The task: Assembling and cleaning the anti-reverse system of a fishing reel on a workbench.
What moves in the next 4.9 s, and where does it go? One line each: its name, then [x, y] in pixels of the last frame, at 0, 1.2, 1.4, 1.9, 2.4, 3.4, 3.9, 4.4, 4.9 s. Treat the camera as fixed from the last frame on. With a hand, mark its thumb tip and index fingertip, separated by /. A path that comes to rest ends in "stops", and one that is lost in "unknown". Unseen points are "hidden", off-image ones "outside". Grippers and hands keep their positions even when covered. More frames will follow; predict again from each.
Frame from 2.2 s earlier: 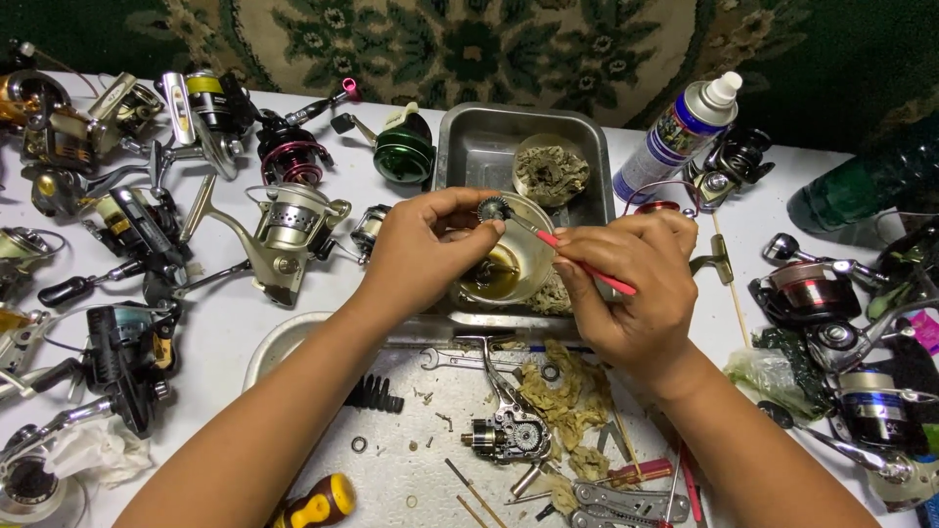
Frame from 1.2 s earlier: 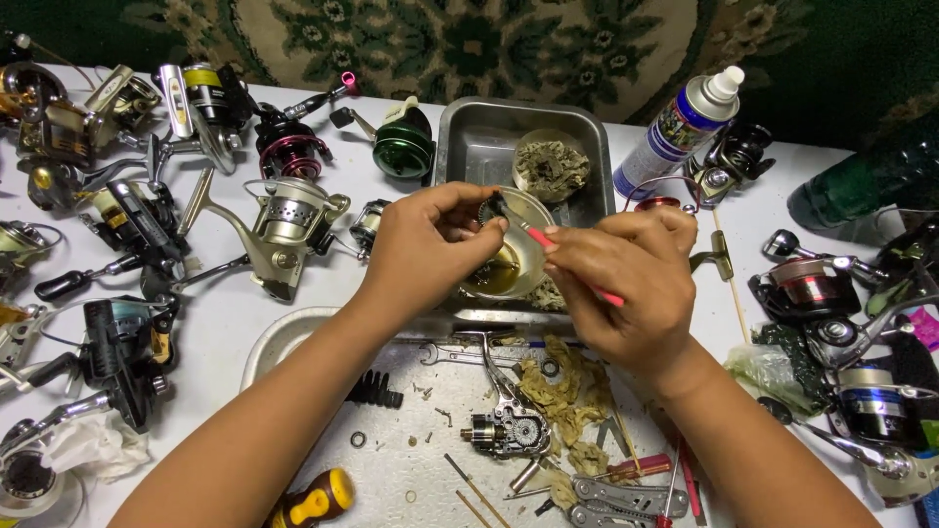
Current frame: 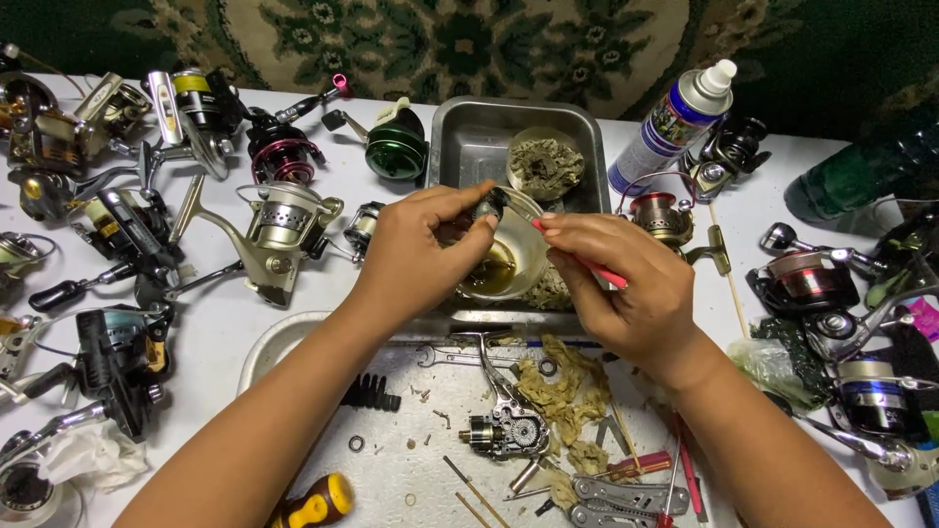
red-handled small brush: [559, 238] [554, 248] [561, 241] [560, 242] [543, 238] [558, 220] [571, 235] [574, 220] [552, 236]
left hand: [488, 222]/[490, 186] [492, 234]/[488, 199] [494, 238]/[490, 201] [494, 241]/[492, 207] [476, 210]/[474, 180] [491, 218]/[485, 202] [488, 226]/[486, 199] [482, 220]/[474, 189] [486, 221]/[493, 192]
right hand: [546, 244]/[543, 239] [543, 247]/[542, 242] [552, 245]/[552, 241] [544, 247]/[545, 241] [521, 243]/[518, 234] [547, 219]/[549, 215] [554, 225]/[558, 224] [562, 219]/[562, 217] [548, 222]/[593, 153]

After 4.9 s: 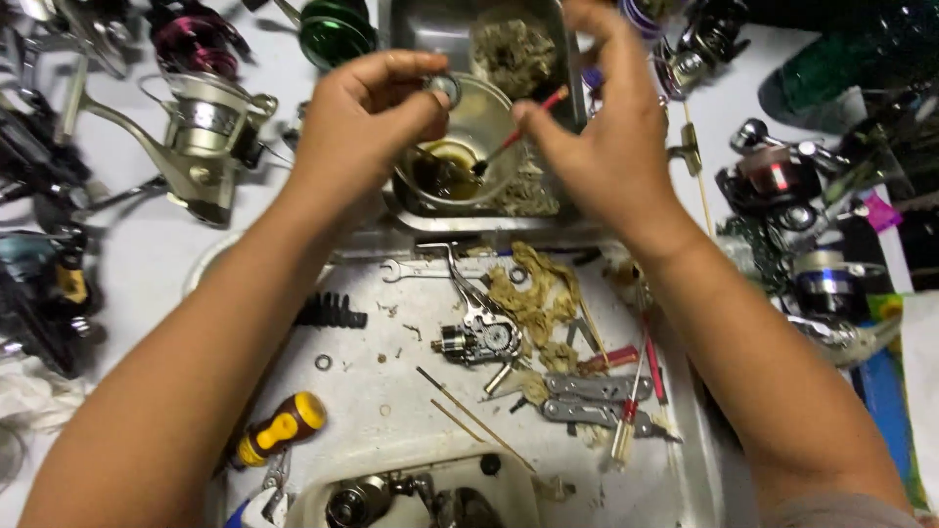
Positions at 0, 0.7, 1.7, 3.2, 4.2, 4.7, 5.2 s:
small round metal gear: [442, 89] [432, 71] [430, 66] [484, 102] [486, 127] [483, 132] [473, 141]
thin wooden skewer: [593, 329] [593, 329] [620, 285] [584, 97] [561, 117] [559, 122] [547, 138]
left hand: [445, 104]/[451, 70] [440, 78]/[423, 55] [438, 76]/[422, 52] [498, 133]/[484, 86] [496, 146]/[497, 84] [495, 147]/[501, 98] [493, 158]/[498, 115]
right hand: [516, 105]/[568, 12] [595, 321]/[598, 291] [617, 312]/[604, 292] [551, 102]/[573, 95] [535, 121]/[554, 113] [532, 130]/[550, 117] [508, 147]/[522, 140]

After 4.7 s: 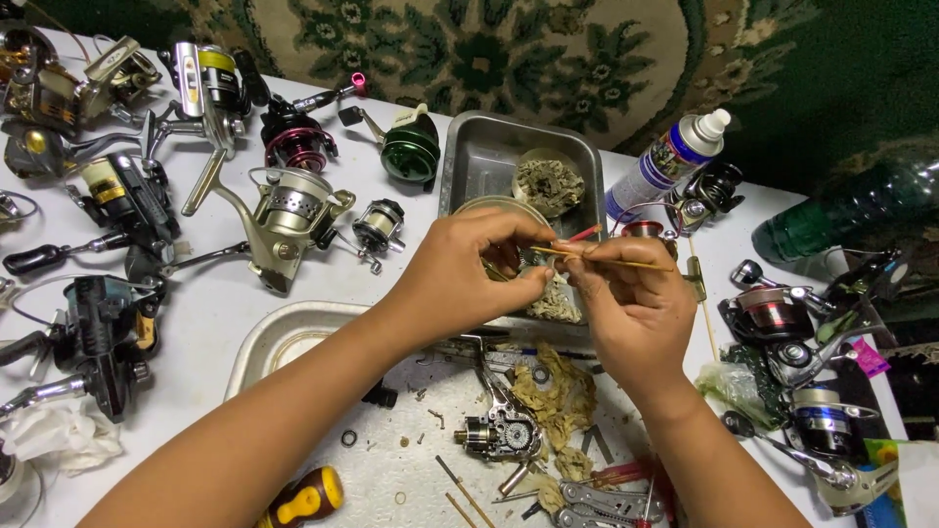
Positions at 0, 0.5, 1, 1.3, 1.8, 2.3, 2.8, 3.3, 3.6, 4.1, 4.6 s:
small round metal gear: [537, 257] [527, 262] [537, 248] [537, 250] [534, 248] [533, 238] [528, 236] [526, 232] [525, 232] [514, 217] [501, 205]
thin wooden skewer: [602, 260] [591, 270] [624, 255] [612, 263] [611, 262] [613, 263] [602, 260] [600, 257] [598, 260] [604, 291] hidden
left hand: [546, 271]/[555, 234] [543, 279]/[549, 245] [540, 265]/[546, 224] [544, 267]/[550, 229] [545, 265]/[550, 224] [538, 265]/[537, 221] [536, 251]/[530, 217] [535, 244]/[521, 218] [534, 243]/[517, 217] [525, 230]/[522, 203] [514, 222]/[505, 189]
right hand: [576, 260]/[592, 253] [554, 270]/[568, 268] [590, 252]/[608, 251] [577, 252]/[591, 258] [578, 249]/[586, 258] [577, 252]/[584, 254] [570, 255]/[579, 254] [572, 255]/[580, 258] [567, 255]/[575, 259] [584, 315]/[573, 302] [555, 263]/[573, 228]

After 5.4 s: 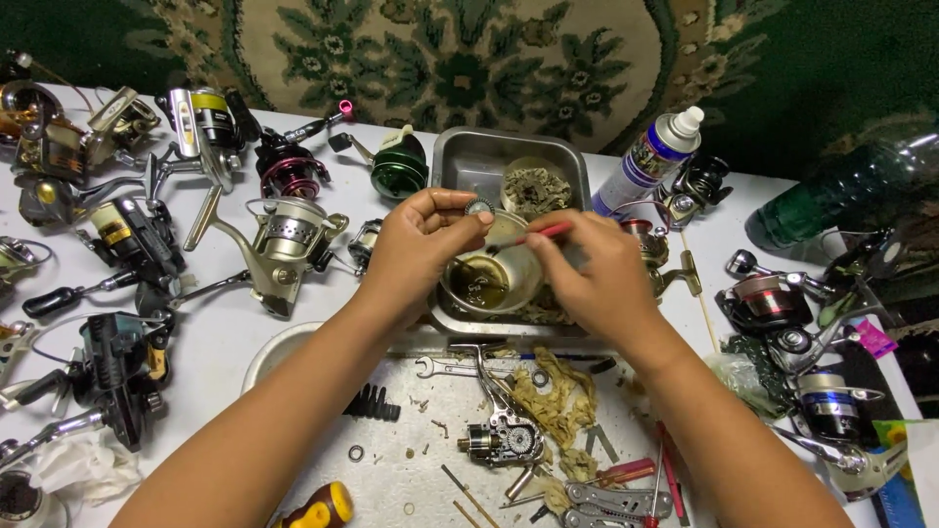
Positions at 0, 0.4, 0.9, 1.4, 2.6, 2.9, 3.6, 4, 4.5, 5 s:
small round metal gear: [480, 211] [487, 215] [491, 224] [492, 224] [497, 231] stops
red-handled small brush: [543, 235] [576, 257] [556, 270] [557, 265] [569, 263] [570, 264] [566, 270] [573, 265] stops
left hand: [491, 220]/[477, 201] [499, 224]/[484, 205] [503, 234]/[489, 209] [507, 236]/[492, 209] [506, 243]/[503, 207] [507, 245]/[509, 207] [509, 239]/[505, 214] stops
right hand: [527, 242]/[525, 238] [569, 261]/[570, 255] [548, 272]/[547, 269] [553, 275]/[549, 267] [568, 272]/[564, 265] [565, 268]/[565, 262] [562, 280]/[563, 271] [567, 271]/[564, 263] [571, 272]/[577, 261] [567, 277]/[571, 268]

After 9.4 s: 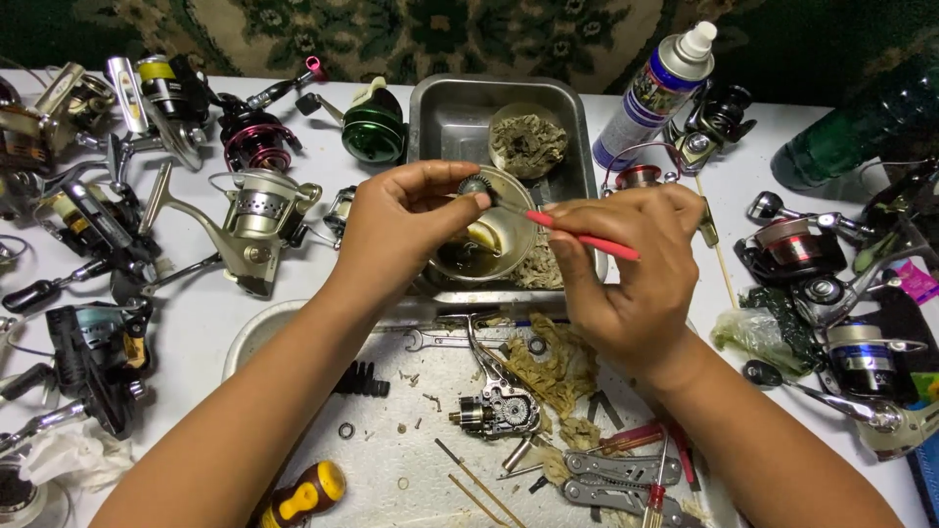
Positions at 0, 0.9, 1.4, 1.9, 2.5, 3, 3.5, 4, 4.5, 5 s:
red-handled small brush: [562, 229] [550, 227] [553, 228] [565, 224] [554, 229] [558, 228] [541, 237] [547, 231] [563, 226] [563, 232]
right hand: [552, 236]/[559, 222] [542, 239]/[542, 225] [545, 241]/[549, 226] [560, 234]/[566, 221] [550, 239]/[553, 226] [552, 239]/[555, 226] [528, 242]/[533, 232] [539, 240]/[543, 227] [553, 235]/[560, 221] [556, 241]/[555, 229]

